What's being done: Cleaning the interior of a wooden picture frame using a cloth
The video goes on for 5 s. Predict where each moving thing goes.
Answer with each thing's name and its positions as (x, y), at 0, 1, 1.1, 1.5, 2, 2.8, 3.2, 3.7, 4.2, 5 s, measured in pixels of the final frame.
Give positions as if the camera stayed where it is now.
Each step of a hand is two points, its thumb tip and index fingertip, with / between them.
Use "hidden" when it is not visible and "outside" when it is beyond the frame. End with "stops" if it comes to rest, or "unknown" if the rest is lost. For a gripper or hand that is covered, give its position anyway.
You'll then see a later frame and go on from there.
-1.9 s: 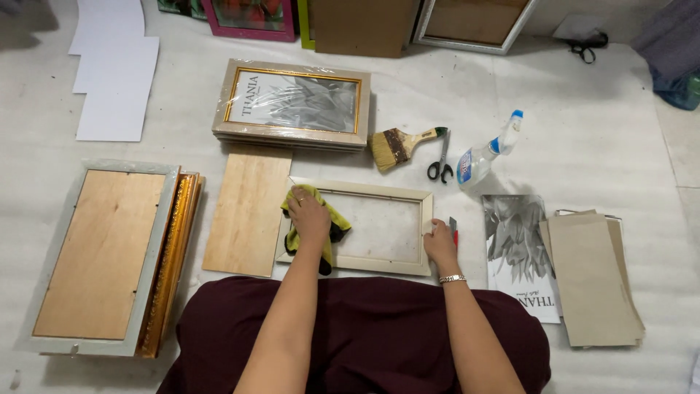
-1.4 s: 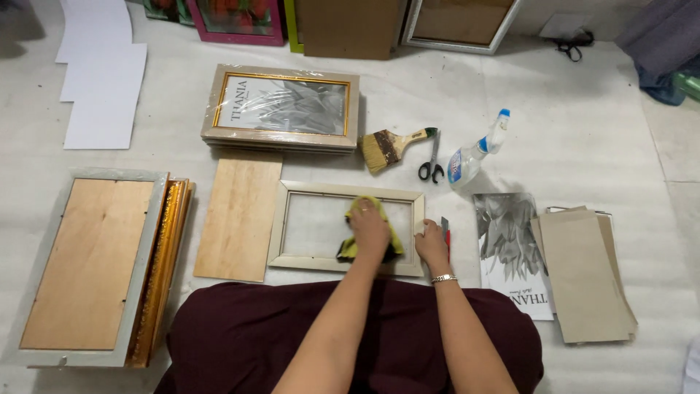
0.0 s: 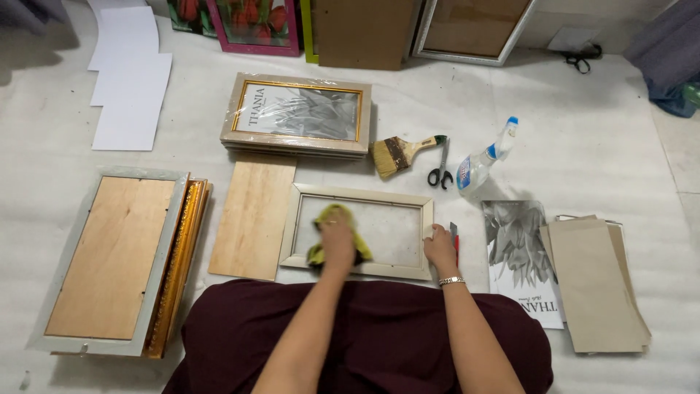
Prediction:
yellow and black cleaning cloth: (338, 235) (322, 249) (343, 248) (393, 251) (291, 253) (394, 249) (299, 249) (371, 249) (352, 249) (399, 248)
left hand: (346, 227)/(340, 212) (328, 235)/(339, 235) (355, 238)/(363, 240) (409, 246)/(412, 245) (312, 247)/(309, 241) (405, 248)/(412, 247) (307, 237)/(319, 237) (384, 248)/(391, 240) (364, 247)/(371, 246) (412, 252)/(417, 247)

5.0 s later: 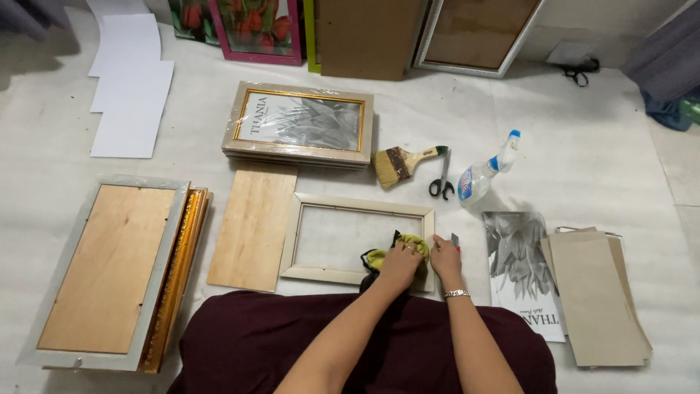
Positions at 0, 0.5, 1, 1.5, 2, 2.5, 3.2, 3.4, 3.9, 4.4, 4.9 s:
yellow and black cleaning cloth: (399, 258) (319, 241) (340, 244) (330, 238) (320, 237) (389, 246) (319, 247) (325, 249) (394, 266) (302, 261) (385, 260)
left hand: (412, 263)/(418, 258) (318, 232)/(326, 216) (345, 234)/(345, 222) (339, 225)/(330, 210) (319, 221)/(309, 206) (398, 233)/(391, 220) (322, 235)/(334, 225) (331, 244)/(337, 230) (411, 264)/(417, 260) (316, 248)/(322, 248) (402, 259)/(406, 259)

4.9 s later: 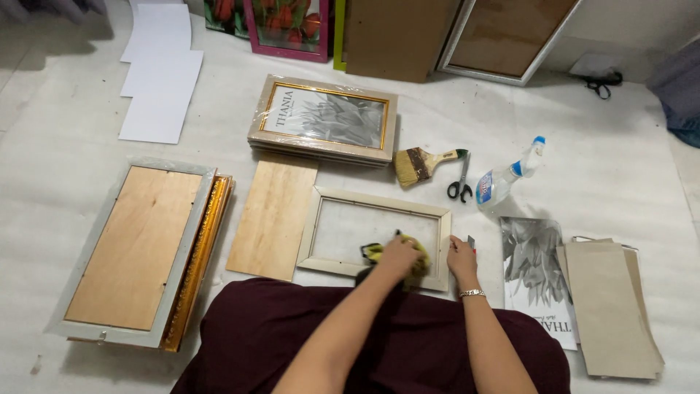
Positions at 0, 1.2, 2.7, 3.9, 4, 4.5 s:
yellow and black cleaning cloth: (398, 257) (331, 225) (363, 259) (390, 231) (392, 234) (404, 250)
left hand: (416, 257)/(420, 258) (345, 208)/(338, 197) (379, 262)/(386, 258) (409, 234)/(416, 225) (412, 239)/(418, 228) (420, 259)/(427, 250)

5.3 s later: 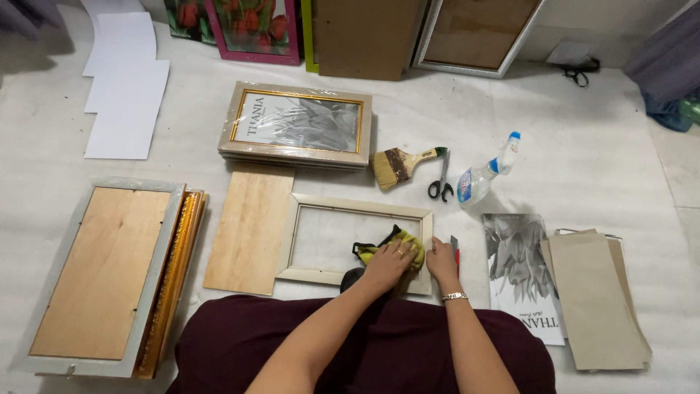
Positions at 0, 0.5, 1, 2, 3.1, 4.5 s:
yellow and black cleaning cloth: (393, 256) (395, 243) (390, 269) (390, 268) (365, 268) (329, 250)
left hand: (408, 265)/(415, 253) (412, 243)/(419, 228) (405, 274)/(414, 261) (405, 273)/(417, 262) (387, 272)/(389, 265) (334, 240)/(342, 231)

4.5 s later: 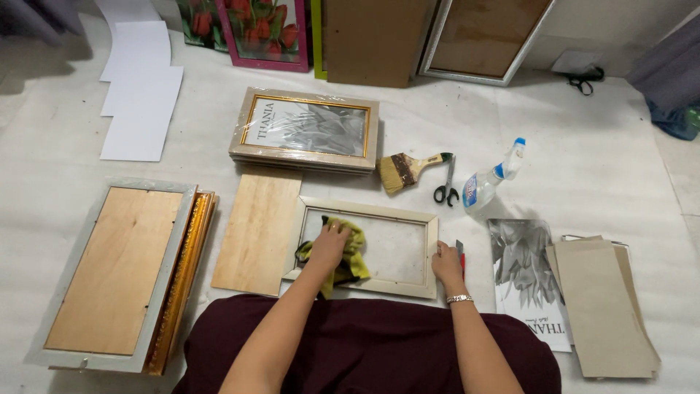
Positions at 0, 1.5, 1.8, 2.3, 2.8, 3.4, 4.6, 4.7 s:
yellow and black cleaning cloth: (334, 253) (319, 252) (326, 235) (320, 275) (322, 242) (336, 271) (365, 247) (367, 237)
left hand: (339, 243)/(347, 234) (328, 240)/(323, 231) (333, 216)/(324, 210) (319, 268)/(314, 264) (328, 220)/(326, 218) (353, 269)/(352, 261) (377, 239)/(382, 231) (379, 231)/(383, 223)

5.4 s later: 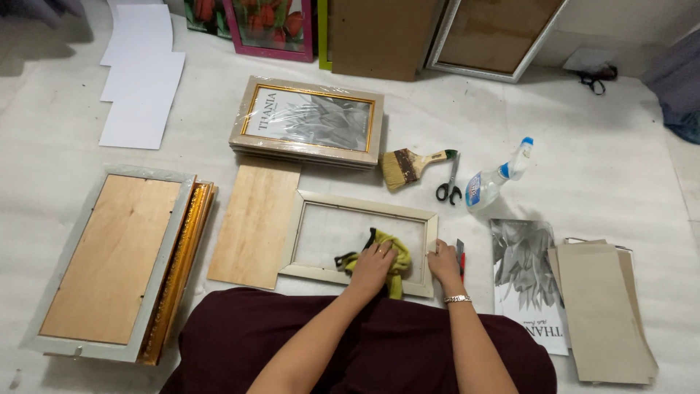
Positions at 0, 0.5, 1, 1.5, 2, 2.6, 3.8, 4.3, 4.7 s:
yellow and black cleaning cloth: (377, 260) (393, 251) (397, 250) (399, 255) (401, 246) (397, 252) (394, 248) (361, 244) (352, 251)
left hand: (386, 263)/(394, 253) (405, 250)/(408, 243) (408, 244)/(415, 239) (414, 258)/(421, 250) (415, 248)/(419, 242) (418, 255)/(422, 247) (408, 253)/(414, 245) (373, 242)/(383, 233) (363, 252)/(372, 242)

